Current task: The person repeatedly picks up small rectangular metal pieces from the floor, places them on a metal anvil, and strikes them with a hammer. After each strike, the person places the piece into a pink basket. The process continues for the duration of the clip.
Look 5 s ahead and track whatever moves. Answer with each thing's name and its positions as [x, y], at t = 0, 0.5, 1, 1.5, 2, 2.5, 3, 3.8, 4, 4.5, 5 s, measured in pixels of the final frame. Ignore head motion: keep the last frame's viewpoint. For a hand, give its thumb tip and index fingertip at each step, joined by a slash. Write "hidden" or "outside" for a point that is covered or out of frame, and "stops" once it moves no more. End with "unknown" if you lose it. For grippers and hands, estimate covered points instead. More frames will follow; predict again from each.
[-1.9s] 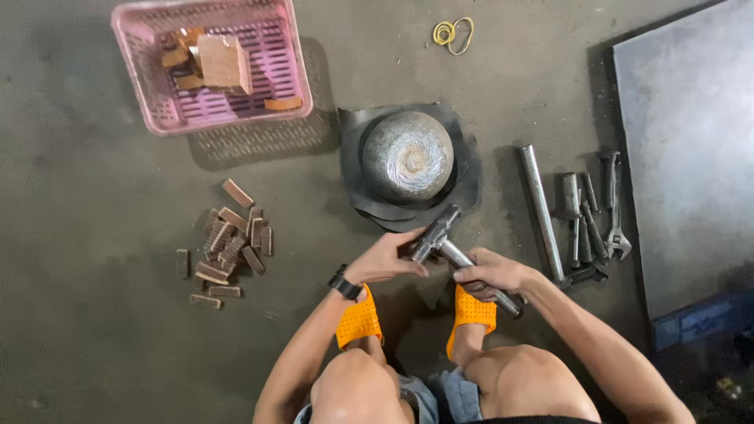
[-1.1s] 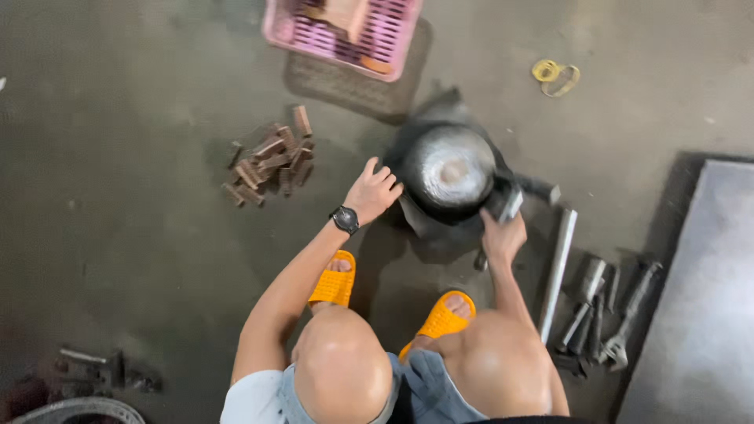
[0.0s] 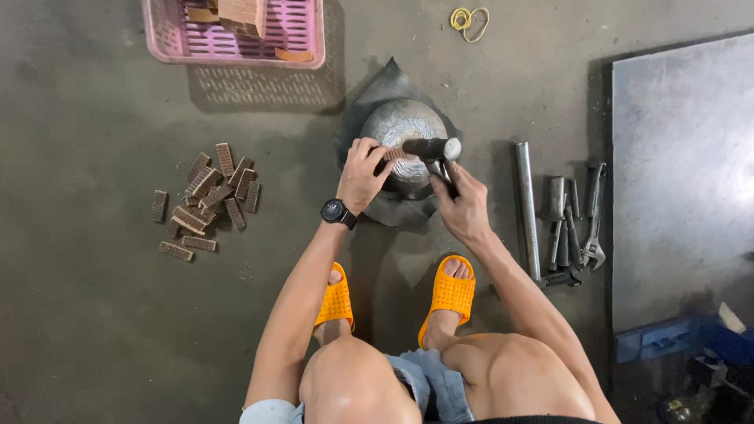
steel hammer: [438, 163] [420, 161] [433, 161] [452, 166] [428, 166] [433, 157] [442, 176] [446, 181] [455, 178] [440, 164] [435, 159]
ribbed copper-brown metal piece: [395, 153] [394, 151] [395, 148] [401, 153] [393, 152] [395, 150] [282, 73] hidden hidden hidden hidden
ribbed copper-brown metal piece: [242, 172] [242, 172] [242, 172] [242, 172] [242, 172] [242, 172] [242, 172] [241, 166] [248, 161] [403, 148] [398, 148]
left hand: [386, 155]/[391, 160] [395, 154]/[385, 148] [392, 154]/[383, 148] [393, 154]/[398, 151] [393, 161]/[390, 148] [392, 150]/[382, 152] [289, 82]/[276, 72] [241, 185]/[232, 181] [249, 176]/[239, 178] [395, 149]/[392, 142] [398, 155]/[389, 152]
right hand: [432, 176]/[437, 165] [420, 172]/[426, 153] [424, 168]/[427, 159] [450, 181]/[457, 160] [422, 174]/[423, 169] [432, 171]/[435, 164] [437, 190]/[443, 175] [445, 193]/[453, 175] [451, 196]/[460, 176] [438, 179]/[445, 158] [430, 172]/[434, 165]

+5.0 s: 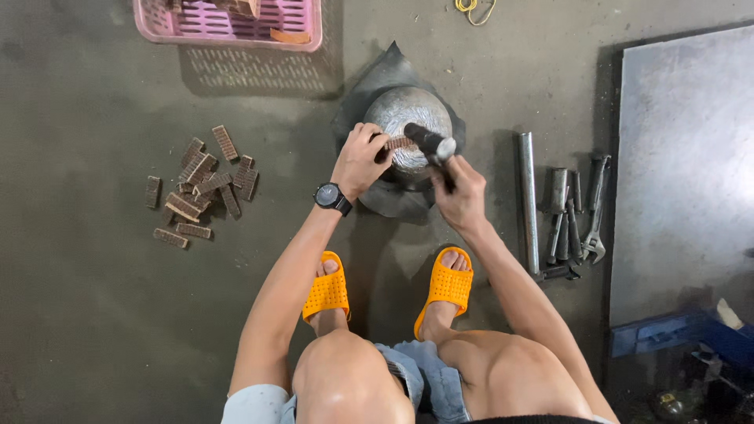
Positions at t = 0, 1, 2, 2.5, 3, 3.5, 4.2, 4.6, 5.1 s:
steel hammer: [435, 154] [454, 149] [425, 159] [436, 172] [443, 169] [442, 158] [430, 155] [434, 153] [456, 156]
ribbed copper-brown metal piece: [398, 143] [409, 136] [402, 147] [191, 9] hidden hidden hidden hidden hidden
ribbed copper-brown metal piece: [225, 143] [225, 143] [225, 143] [248, 138] [274, 134] [403, 146] [398, 146] [401, 143] [406, 147]
left hand: [397, 150]/[389, 146] [399, 158]/[418, 144] [401, 158]/[391, 149] [227, 50]/[169, 17] [270, 149]/[260, 139] [396, 150]/[392, 143] [396, 143]/[391, 151] [397, 150]/[389, 142] [395, 156]/[403, 144]
right hand: [430, 168]/[434, 161] [450, 166]/[459, 146] [426, 175]/[434, 154] [432, 185]/[442, 166] [441, 184]/[451, 167] [439, 173]/[444, 157] [429, 170]/[434, 150] [434, 167]/[435, 164] [451, 175]/[461, 152]

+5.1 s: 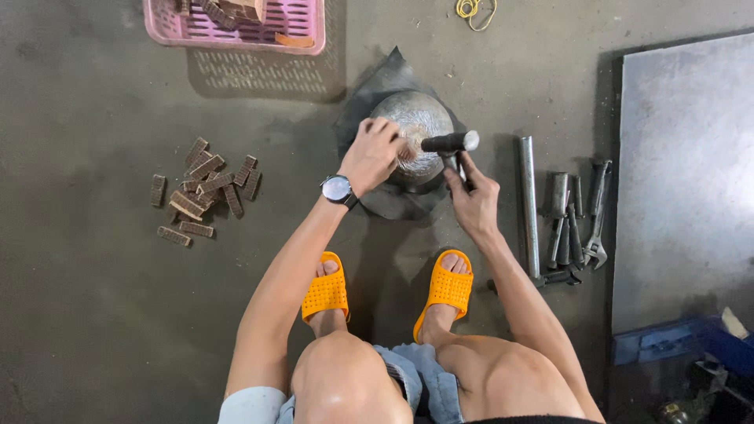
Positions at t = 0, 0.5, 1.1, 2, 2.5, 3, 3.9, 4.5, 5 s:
steel hammer: [454, 155] [438, 161] [434, 166] [452, 163] [440, 158] [424, 155] [448, 154] [438, 150] [434, 174]
ribbed copper-brown metal piece: [405, 146] [399, 145] [200, 14] hidden hidden hidden hidden hidden hidden
ribbed copper-brown metal piece: [245, 171] [245, 171] [297, 162] [377, 148] [399, 145] [398, 145] [403, 144] [401, 144] [242, 38]
left hand: [394, 156]/[402, 144] [399, 153]/[393, 144] [228, 25]/outside [379, 148]/[379, 138] [397, 139]/[393, 143] [393, 136]/[389, 144] [395, 155]/[395, 143] [396, 149]/[390, 147] [254, 54]/[251, 57]
right hand: [449, 174]/[459, 152] [431, 169]/[436, 151] [431, 181]/[442, 163] [447, 181]/[458, 160] [436, 172]/[440, 158] [432, 172]/[429, 145] [442, 173]/[453, 151] [437, 165]/[445, 144] [431, 188]/[439, 169]

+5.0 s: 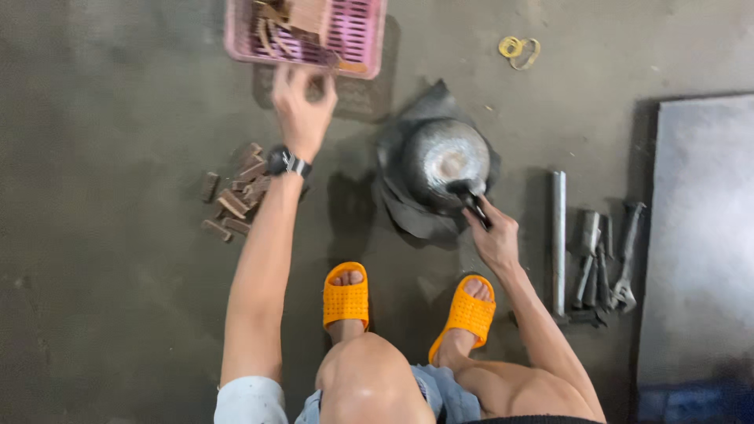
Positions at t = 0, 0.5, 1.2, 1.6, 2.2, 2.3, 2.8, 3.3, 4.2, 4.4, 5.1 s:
steel hammer: [470, 198] [470, 200] [494, 191] [467, 188] [479, 182] [468, 177] [487, 186] [464, 179] [478, 197] stops
ribbed copper-brown metal piece: [297, 191] [298, 189] [440, 166] [433, 168] [434, 168] [435, 170] [443, 167] [435, 174] [323, 75] hidden hidden
ribbed copper-brown metal piece: hidden hidden [266, 172] [266, 172] [266, 172] [266, 172] [266, 172] [266, 172] hidden hidden [315, 157]
left hand: [324, 75]/[322, 78] [302, 197]/[289, 183] [438, 163]/[434, 161] [439, 164]/[434, 168] [434, 170]/[426, 169] [433, 182]/[427, 167] [432, 170]/[437, 167] [444, 168]/[430, 174] [316, 86]/[311, 85] [289, 60]/[242, 26] [321, 160]/[319, 158]
right hand: [467, 212]/[475, 194] [465, 214]/[472, 200] [490, 206]/[501, 188] [465, 201]/[468, 191] [472, 193]/[473, 190] [468, 195]/[472, 177] [482, 201]/[493, 186] [464, 195]/[472, 176] [473, 210]/[484, 192] stops

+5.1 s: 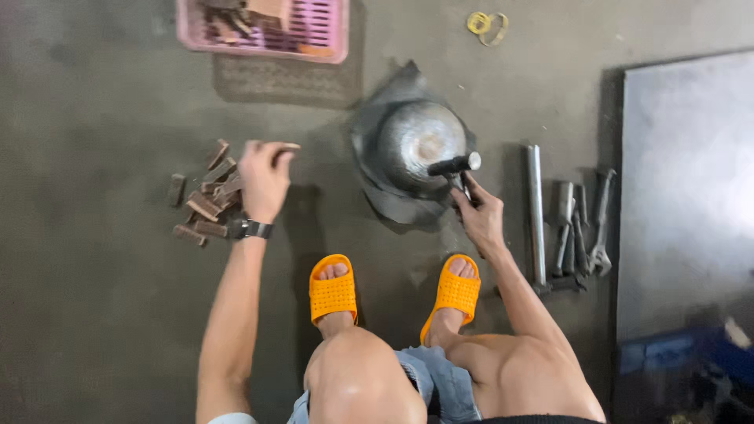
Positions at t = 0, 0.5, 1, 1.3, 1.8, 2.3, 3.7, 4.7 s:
steel hammer: [458, 177] [466, 173] [450, 159] [448, 156] [443, 160] [463, 161] [448, 181] [472, 170]
ribbed copper-brown metal piece: [284, 148] [423, 152] [420, 154] [418, 153] [415, 155] [424, 156] hidden hidden
ribbed copper-brown metal piece: [217, 154] [217, 154] [217, 154] [217, 154] [217, 154] [217, 154] hidden [422, 148]
left hand: [291, 151]/[289, 150] [416, 156]/[410, 143] [412, 160]/[405, 153] [399, 154]/[404, 153] [408, 160]/[402, 155] [406, 153]/[410, 150] [256, 36]/outside [416, 153]/[412, 153]
right hand: [455, 191]/[464, 173] [462, 191]/[473, 172] [446, 174]/[455, 152] [444, 171]/[453, 153] [440, 177]/[448, 157] [459, 176]/[471, 156] [444, 195]/[454, 179] [468, 187]/[478, 169]

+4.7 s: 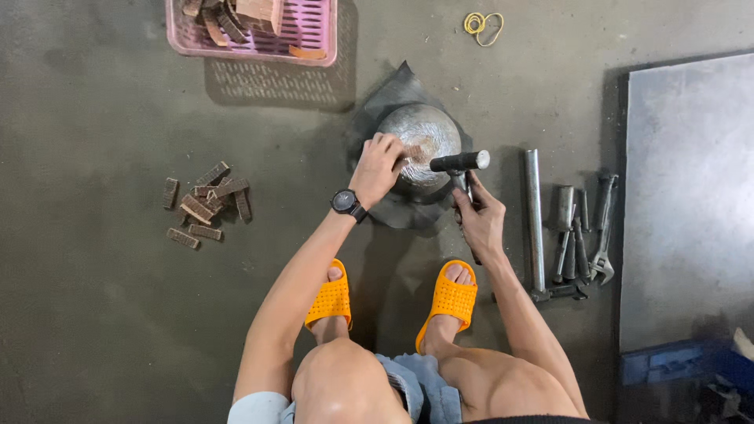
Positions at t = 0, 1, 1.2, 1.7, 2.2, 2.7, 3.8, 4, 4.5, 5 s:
steel hammer: [462, 174] [433, 164] [443, 167] [456, 165] [433, 165] [447, 167] [461, 179] [458, 180] [434, 166] [444, 166]
ribbed copper-brown metal piece: [409, 152] [407, 154] [409, 155] [413, 156] [406, 155] [363, 128] hidden hidden hidden hidden
ribbed copper-brown metal piece: [213, 174] [213, 174] [213, 174] [213, 174] [213, 174] [213, 174] [400, 157] [414, 161] [409, 160] [406, 156]
left hand: [405, 157]/[401, 157] [406, 147]/[398, 155] [408, 161]/[401, 159] [402, 165]/[408, 153] [405, 155]/[397, 161] [363, 137]/[356, 136] [407, 160]/[406, 159] [411, 163]/[407, 148] [404, 149]/[402, 157] [403, 161]/[393, 159]
right hand: [458, 191]/[468, 172] [436, 182]/[438, 160] [439, 180]/[440, 173] [452, 183]/[464, 164] [437, 180]/[438, 160] [445, 187]/[456, 169] [458, 195]/[468, 175] [457, 196]/[467, 177] [437, 184]/[440, 164] [440, 180]/[441, 170]

